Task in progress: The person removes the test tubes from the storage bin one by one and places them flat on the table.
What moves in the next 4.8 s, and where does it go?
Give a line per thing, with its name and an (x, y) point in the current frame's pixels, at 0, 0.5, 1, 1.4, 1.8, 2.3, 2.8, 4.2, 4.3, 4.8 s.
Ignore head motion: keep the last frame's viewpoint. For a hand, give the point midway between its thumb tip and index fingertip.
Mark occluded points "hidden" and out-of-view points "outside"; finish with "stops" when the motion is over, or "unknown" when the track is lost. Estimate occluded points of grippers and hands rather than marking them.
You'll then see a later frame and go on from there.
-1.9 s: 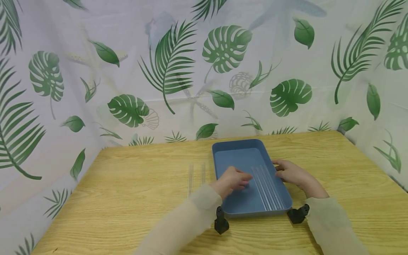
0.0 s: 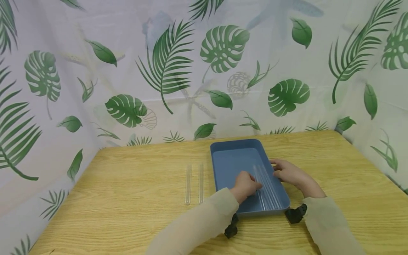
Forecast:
clear glass test tube: (259, 188) (259, 186) (259, 185) (260, 179) (253, 175) (229, 168) (206, 171) (174, 181) (175, 182) (176, 184)
left hand: (260, 181) (260, 180) (261, 178) (262, 172) (256, 167) (234, 160) (213, 164) (184, 172) stops

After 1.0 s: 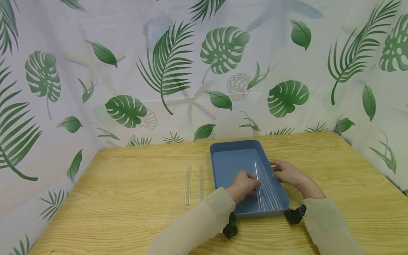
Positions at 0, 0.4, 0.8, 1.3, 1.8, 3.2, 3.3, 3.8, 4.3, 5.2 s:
clear glass test tube: (258, 186) (260, 180) (252, 175) (229, 169) (206, 172) (174, 181) (175, 182) (175, 185) stops
left hand: (260, 179) (261, 172) (256, 167) (234, 161) (212, 164) (184, 173) (184, 173) (186, 175) stops

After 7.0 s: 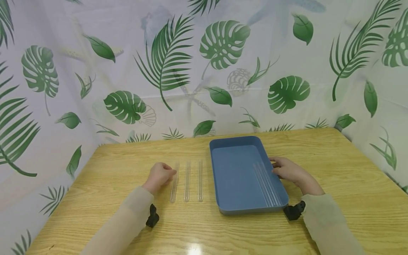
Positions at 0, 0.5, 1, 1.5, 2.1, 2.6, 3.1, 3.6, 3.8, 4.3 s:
left hand: (183, 168) (196, 161) (221, 158) (243, 164) (258, 173) (261, 173) (264, 175) (266, 180) stops

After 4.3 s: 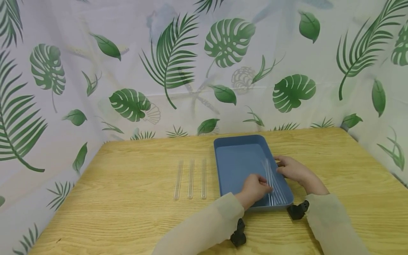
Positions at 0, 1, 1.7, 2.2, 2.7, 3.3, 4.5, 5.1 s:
clear glass test tube: (269, 182) (269, 180) (254, 174) (232, 169) (201, 171) (172, 174) (163, 181) (164, 181)
left hand: (271, 181) (270, 178) (258, 172) (239, 165) (209, 165) (182, 168) (174, 177) (174, 177)

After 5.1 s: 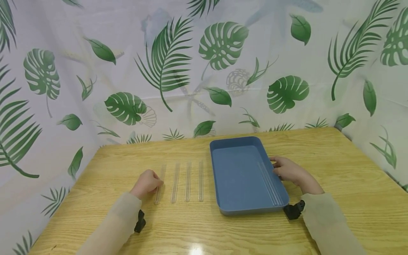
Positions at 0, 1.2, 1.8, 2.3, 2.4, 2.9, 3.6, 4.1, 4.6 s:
left hand: (171, 179) (170, 178) (169, 177) (168, 177) (168, 177) (171, 173) (216, 164) (239, 163) (254, 169)

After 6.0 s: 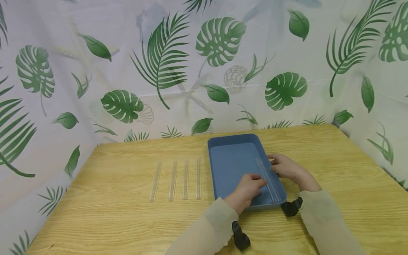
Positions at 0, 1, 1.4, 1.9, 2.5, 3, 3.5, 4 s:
clear glass test tube: (265, 180) (267, 180) (267, 180) (267, 180) (267, 179) (261, 177) (248, 173) (235, 172)
left hand: (266, 173) (268, 175) (267, 175) (267, 177) (267, 175) (262, 171) (251, 167) (239, 166)

